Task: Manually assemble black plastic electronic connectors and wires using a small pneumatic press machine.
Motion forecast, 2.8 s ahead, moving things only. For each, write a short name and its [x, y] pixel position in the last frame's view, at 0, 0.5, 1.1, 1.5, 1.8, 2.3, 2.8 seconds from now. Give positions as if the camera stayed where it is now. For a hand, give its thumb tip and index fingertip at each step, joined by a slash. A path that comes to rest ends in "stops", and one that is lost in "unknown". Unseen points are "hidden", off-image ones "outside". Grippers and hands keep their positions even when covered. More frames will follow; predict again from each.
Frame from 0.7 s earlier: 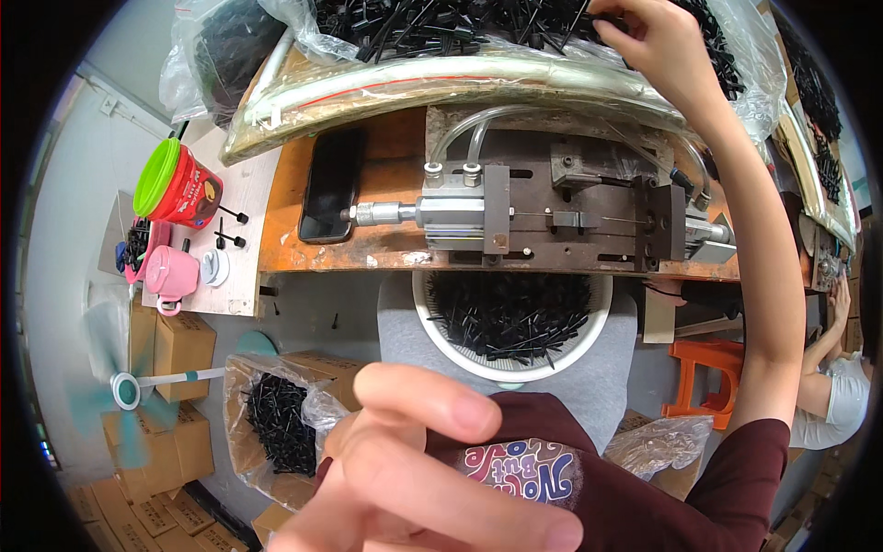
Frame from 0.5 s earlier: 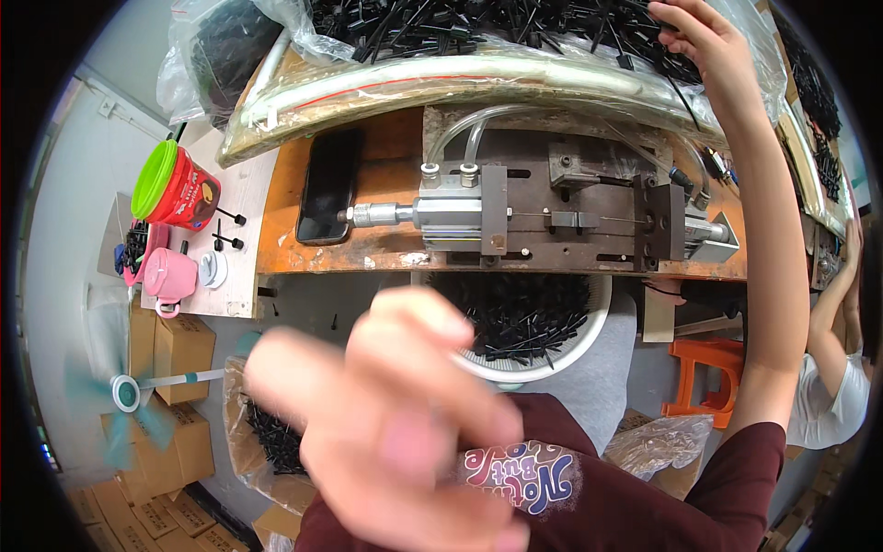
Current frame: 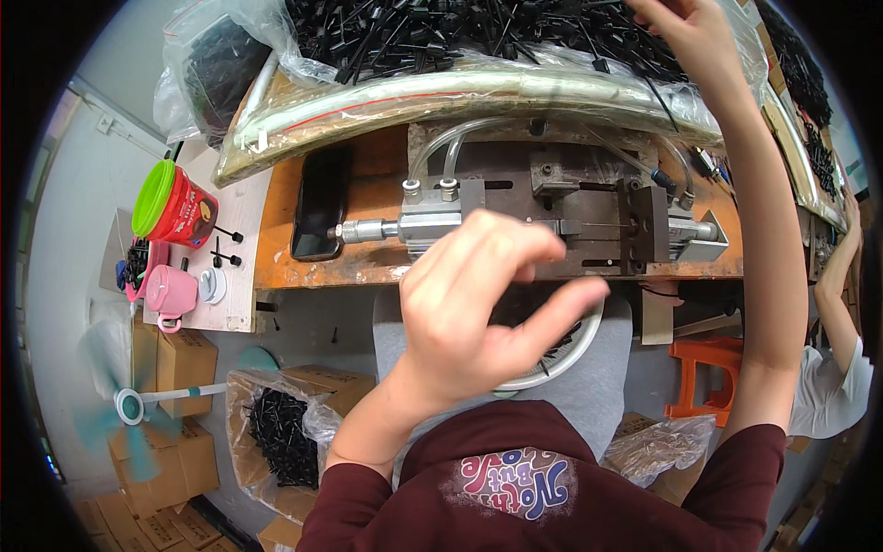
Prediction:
bunch of black plastic connector stems: hidden [631, 194] [657, 268] [667, 301] [672, 302] [666, 306] [659, 302]
left hand: [579, 285]/[549, 251] [539, 257]/[531, 167] [502, 224]/[528, 187] [512, 190]/[509, 184] [553, 266]/[557, 247] [556, 295]/[559, 266] [565, 311]/[578, 271]
right hand: outside [661, 139]/[632, 126] [692, 247]/[674, 226] [699, 282]/[687, 263] [703, 285]/[692, 267] [696, 290]/[685, 269] [690, 283]/[677, 263]

